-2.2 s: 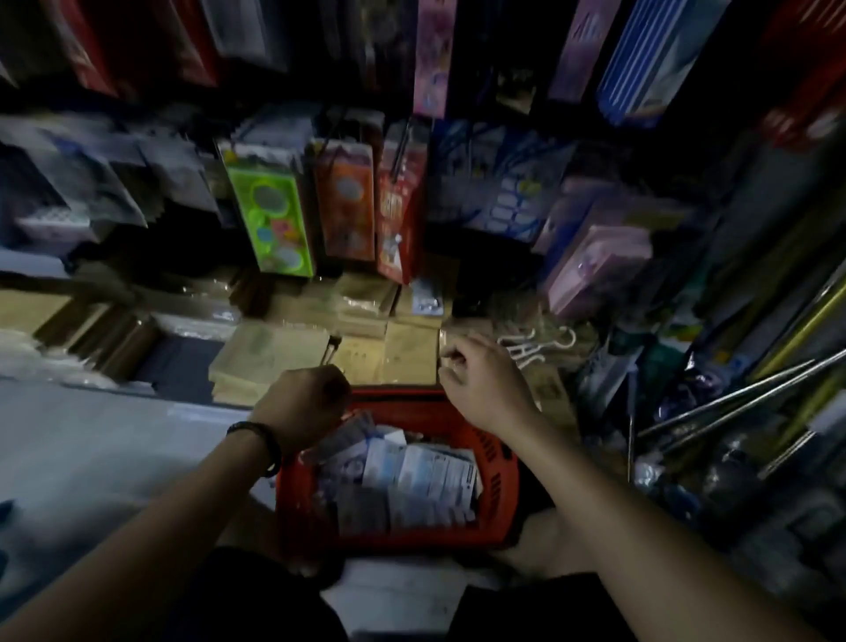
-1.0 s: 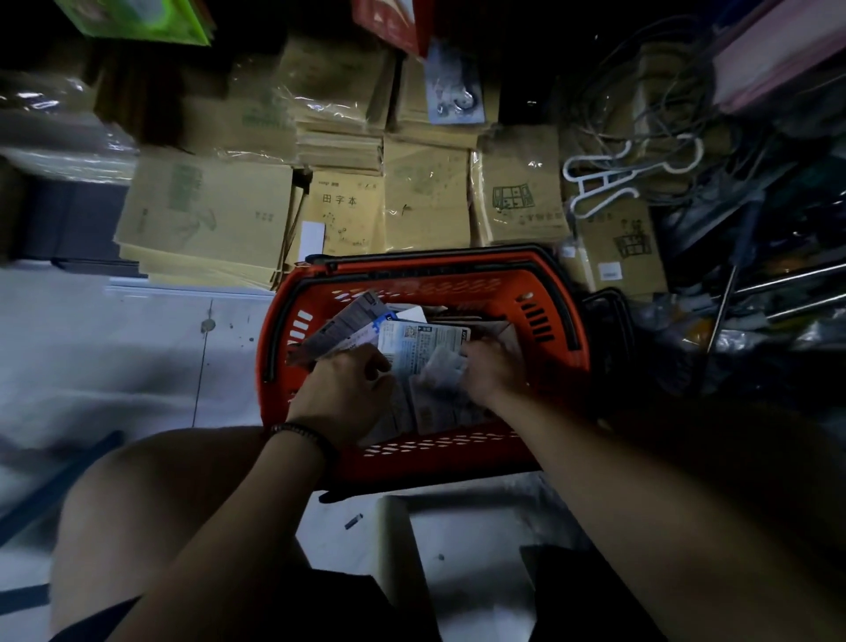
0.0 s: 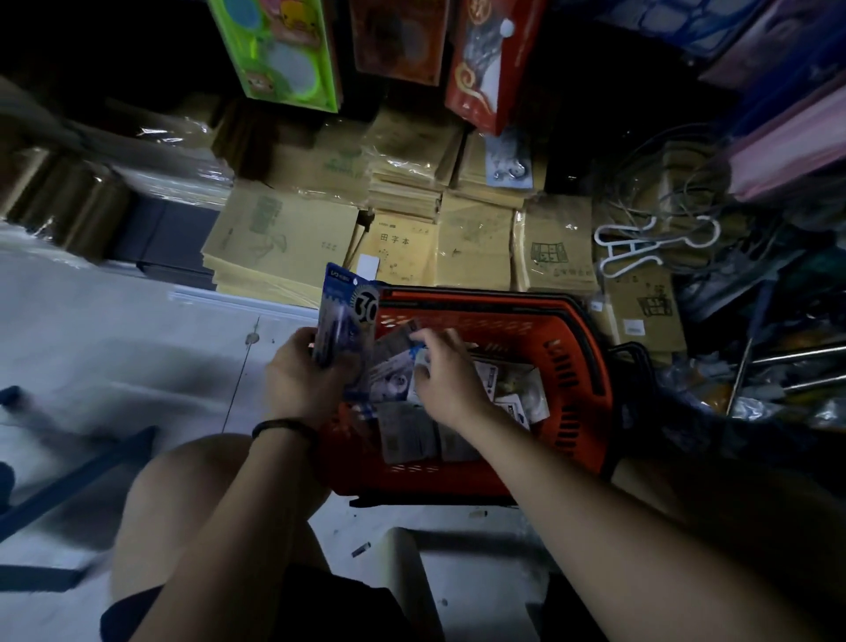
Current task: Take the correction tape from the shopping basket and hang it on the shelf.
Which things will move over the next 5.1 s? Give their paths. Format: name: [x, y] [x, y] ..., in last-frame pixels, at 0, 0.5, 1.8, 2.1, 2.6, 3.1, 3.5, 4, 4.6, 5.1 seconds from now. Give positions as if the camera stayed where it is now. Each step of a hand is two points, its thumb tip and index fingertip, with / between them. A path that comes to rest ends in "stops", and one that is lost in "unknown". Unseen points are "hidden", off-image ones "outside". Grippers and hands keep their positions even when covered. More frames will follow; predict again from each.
blue correction tape pack: [346, 331] [329, 318] outside hidden hidden hidden hidden hidden hidden hidden
left hand: [352, 355]/[338, 348] [332, 342]/[320, 337] outside unknown
right hand: [424, 370]/[412, 336] [400, 352]/[399, 362] unknown

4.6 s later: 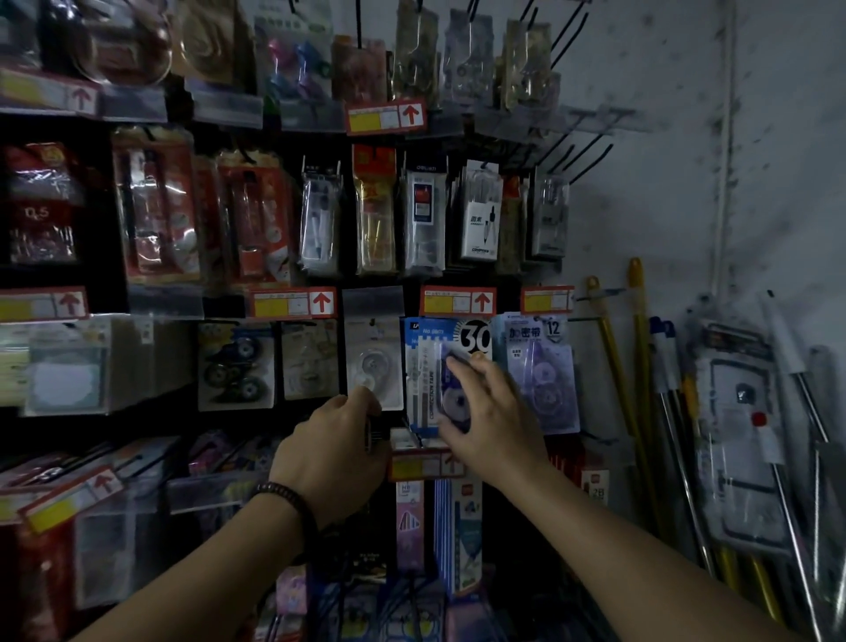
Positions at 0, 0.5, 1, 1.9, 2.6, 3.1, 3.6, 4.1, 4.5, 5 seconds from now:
left hand: [391, 437]/[380, 407] [403, 457]/[394, 439] outside/[306, 623] outside outside outside outside outside outside outside
right hand: [439, 414]/[455, 356] [432, 416]/[441, 365] [408, 529]/[413, 504] outside outside outside outside outside outside outside

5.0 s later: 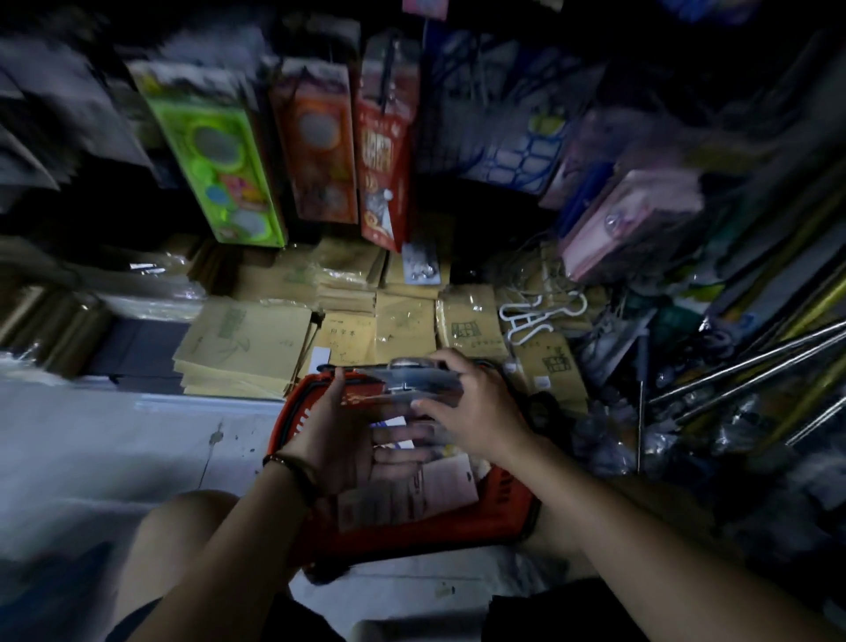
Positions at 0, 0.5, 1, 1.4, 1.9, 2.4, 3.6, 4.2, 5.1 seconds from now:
blue correction tape pack: [403, 381] [449, 321] outside hidden hidden hidden hidden hidden hidden
left hand: [346, 363]/[414, 416] [433, 322]/[450, 326] outside outside unknown
right hand: [415, 403]/[423, 370] [528, 339]/[453, 286] [637, 91]/outside unknown

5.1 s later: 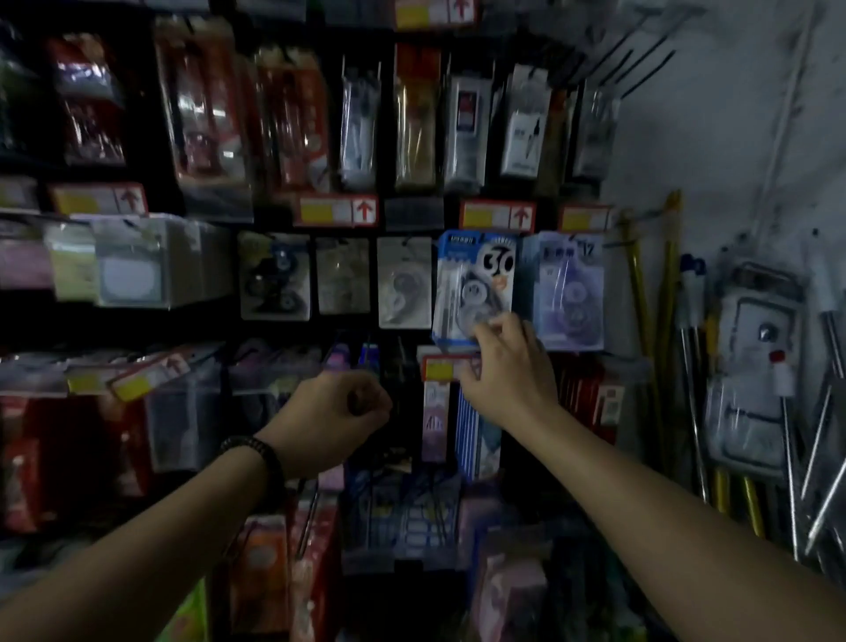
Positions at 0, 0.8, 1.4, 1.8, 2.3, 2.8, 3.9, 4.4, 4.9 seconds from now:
left hand: [385, 412]/[381, 415] outside outside outside outside outside outside outside outside
right hand: [465, 361]/[475, 341] outside outside outside outside outside outside outside outside

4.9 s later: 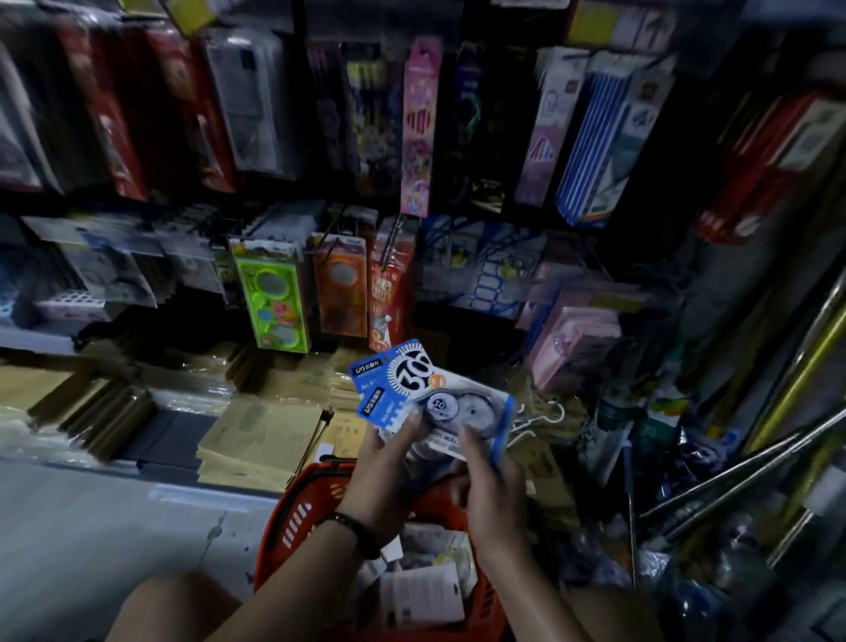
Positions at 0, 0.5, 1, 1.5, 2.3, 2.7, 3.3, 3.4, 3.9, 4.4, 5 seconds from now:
blue correction tape pack: [440, 410] [457, 328] [540, 107] outside outside outside outside outside hidden hidden hidden
blue correction tape pack: [391, 371] [382, 276] [453, 57] outside outside outside outside outside outside outside outside
left hand: [425, 416]/[422, 406] [418, 316]/[413, 301] [494, 150]/[490, 126] outside outside outside outside outside outside outside [408, 229]/[415, 222]
right hand: [466, 425]/[455, 459] [473, 369]/[516, 316] [519, 198]/[543, 104] outside outside outside outside outside outside outside [526, 127]/[539, 103]

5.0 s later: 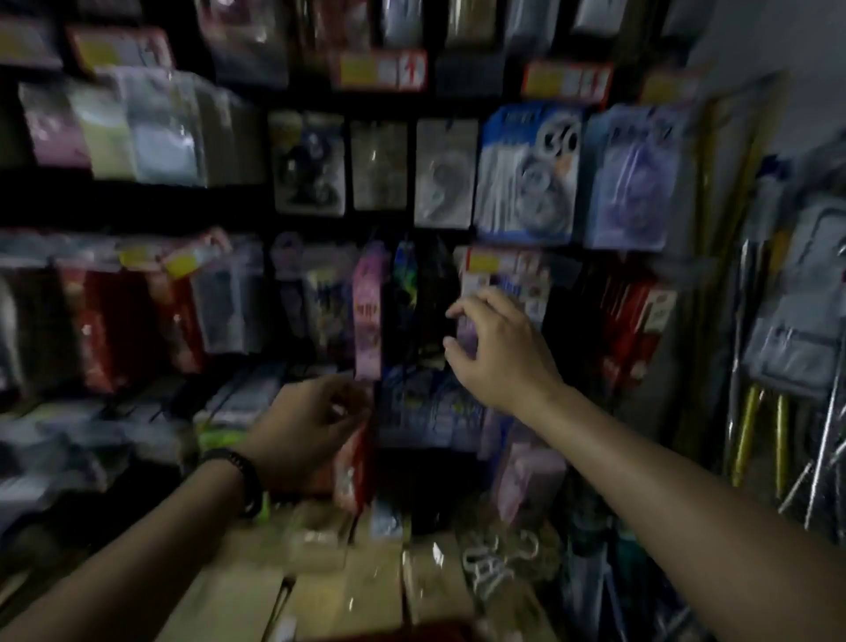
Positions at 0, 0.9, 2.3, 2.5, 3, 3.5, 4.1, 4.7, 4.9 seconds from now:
blue correction tape pack: hidden outside outside outside outside outside outside [321, 474] [325, 399]
white correction tape pack: hidden outside outside outside outside outside outside [375, 535] [387, 448]
left hand: [360, 417]/[366, 412] outside outside outside outside outside outside [349, 516]/[345, 487] [356, 433]/[350, 407]
right hand: [446, 337]/[453, 318] outside outside outside outside outside outside [387, 570]/[410, 465] [386, 490]/[402, 385]

